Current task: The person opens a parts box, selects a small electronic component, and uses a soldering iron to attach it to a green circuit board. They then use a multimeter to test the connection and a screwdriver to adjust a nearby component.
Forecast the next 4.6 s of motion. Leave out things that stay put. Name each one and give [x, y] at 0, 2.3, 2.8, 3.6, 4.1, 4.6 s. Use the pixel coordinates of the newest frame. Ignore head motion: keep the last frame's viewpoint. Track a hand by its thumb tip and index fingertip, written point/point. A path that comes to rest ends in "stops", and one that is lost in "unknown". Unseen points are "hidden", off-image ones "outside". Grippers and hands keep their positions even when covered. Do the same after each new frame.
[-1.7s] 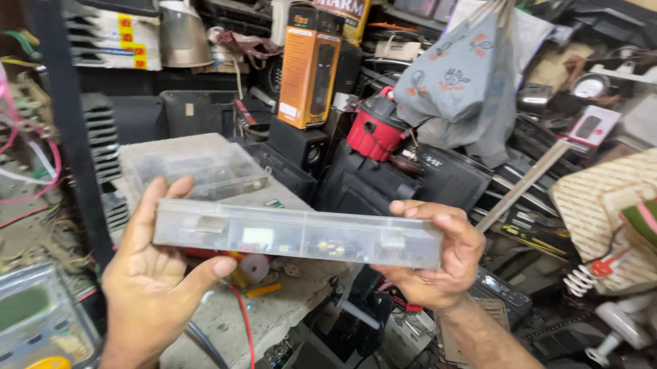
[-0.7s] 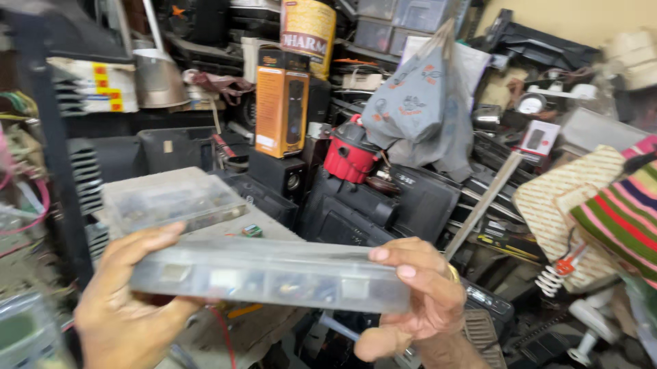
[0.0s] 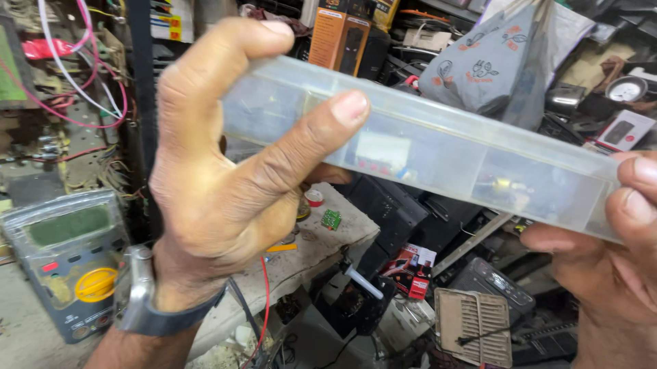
tiny blue electronic component: hidden hidden hidden [288, 245] [276, 260] hidden

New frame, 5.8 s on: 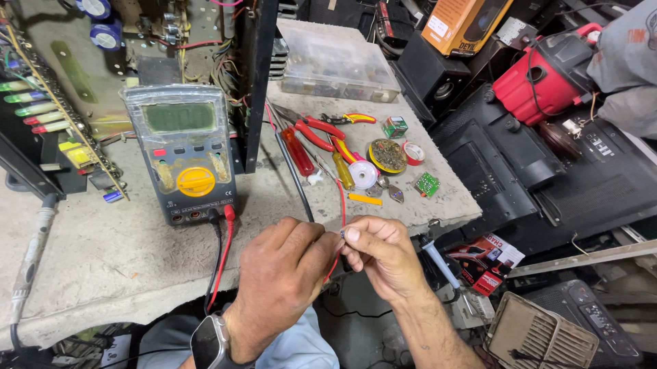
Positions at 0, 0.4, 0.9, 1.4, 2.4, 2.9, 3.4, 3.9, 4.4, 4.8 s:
grey multimeter with yellow dial: [186, 154] [186, 154] [186, 154] [186, 154] [186, 154] [186, 154] [184, 153] [184, 162] [368, 118] [354, 143]
tiny blue electronic component: [342, 234] [334, 237] [327, 241] hidden hidden hidden hidden hidden hidden [462, 190]
left hand: [331, 259]/[334, 236] [320, 260]/[325, 232] [316, 261]/[320, 239] [332, 264]/[332, 248] [305, 233]/[303, 222] [299, 243]/[295, 237] [198, 210]/[119, 185] [242, 197]/[92, 153] [395, 161]/[342, 88] [322, 157]/[289, 149]
right hand: [354, 232]/[347, 241] [347, 235]/[338, 238] [337, 239]/[329, 243] [342, 246]/[340, 252] [388, 147]/[393, 145] [393, 139]/[395, 139] [400, 138]/[407, 139] [434, 138]/[437, 135] [517, 184]/[510, 184] [460, 197]/[454, 195]

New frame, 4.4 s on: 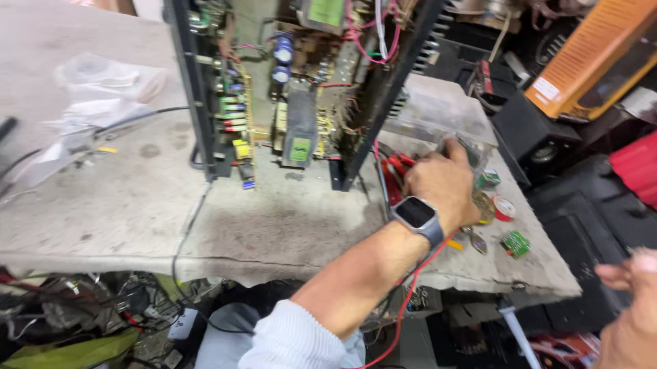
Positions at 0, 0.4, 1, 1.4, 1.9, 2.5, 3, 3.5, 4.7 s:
grey multimeter with yellow dial: [462, 164] [442, 185] stops
large green circuit board: [244, 125] [244, 125] [234, 118] [233, 114] [232, 118] [226, 119] [227, 118] [226, 119] [220, 120]
tiny blue electronic component: hidden [559, 258] [421, 230] [312, 207] [307, 175] [266, 165] hidden hidden hidden
left hand: [483, 210]/[442, 133] [417, 188]/[389, 176] [247, 173]/[238, 153] [247, 168]/[244, 148] [244, 173]/[235, 138] [241, 176]/[231, 144] [241, 175]/[231, 143] [240, 175]/[229, 145] [238, 178]/[225, 151]
right hand: [635, 268]/[626, 266] [555, 265]/[547, 262] [318, 210]/[319, 212] [316, 212]/[315, 206] [309, 179]/[304, 173] [269, 165]/[261, 171] [273, 160]/[265, 166] [267, 150]/[258, 158] [288, 220]/[286, 203]

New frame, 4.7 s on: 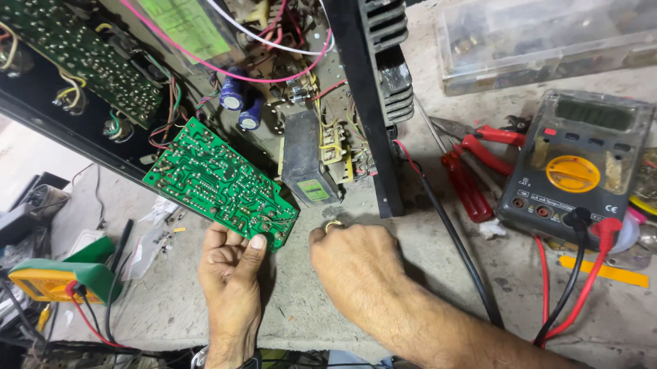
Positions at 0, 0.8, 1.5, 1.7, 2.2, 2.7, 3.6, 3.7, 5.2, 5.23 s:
large green circuit board: [220, 184] [227, 183] [227, 181] [225, 180] [226, 178] [230, 175] [229, 175] [230, 175] [221, 170] [221, 171]
tiny blue electronic component: hidden hidden hidden hidden hidden hidden [304, 251] hidden [257, 181] [257, 181]
left hand: [263, 238]/[243, 211] [277, 236]/[248, 197] [268, 229]/[252, 202] [264, 228]/[252, 206] [267, 226]/[254, 203] [268, 206]/[261, 193] [264, 205]/[259, 182] [264, 205]/[259, 181] [243, 203]/[248, 184] [243, 203]/[247, 184]
right hand: [339, 265]/[333, 244] [326, 279]/[320, 258] [328, 279]/[324, 265] [328, 275]/[324, 263] [334, 264]/[328, 253] [322, 268]/[319, 256] [305, 256]/[304, 253] [303, 245]/[299, 238] [264, 181]/[255, 173] [265, 181]/[255, 173]

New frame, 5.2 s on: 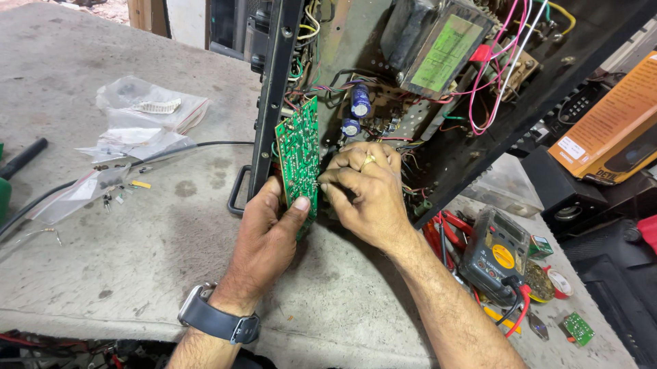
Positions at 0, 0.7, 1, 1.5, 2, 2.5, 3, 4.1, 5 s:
left hand: [308, 198]/[314, 184] [309, 201]/[314, 187] [309, 203]/[316, 186] [309, 201]/[316, 187] [309, 201]/[315, 187] [304, 204]/[313, 189] [324, 195]/[309, 173] [318, 186]/[308, 175] [317, 186]/[309, 175]
right hand: [326, 188]/[324, 178] [326, 188]/[325, 180] [326, 187]/[325, 176] [329, 186]/[339, 161] [328, 185]/[341, 161] [329, 182]/[342, 163] [329, 181]/[343, 161] [328, 182]/[341, 165] [327, 183]/[335, 175]

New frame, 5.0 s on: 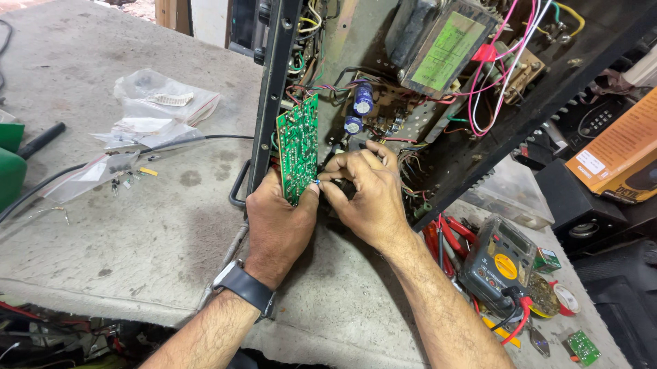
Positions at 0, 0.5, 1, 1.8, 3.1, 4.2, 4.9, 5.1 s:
left hand: [314, 183]/[306, 172] [314, 185]/[306, 173] [313, 182]/[305, 174] [313, 183]/[303, 177] stops
right hand: [324, 181]/[332, 173] [324, 182]/[332, 170] [323, 183]/[331, 174] [322, 183]/[331, 177] [326, 176]/[339, 159] [322, 175]/[338, 162] [325, 171]/[341, 158] [325, 169]/[340, 157]

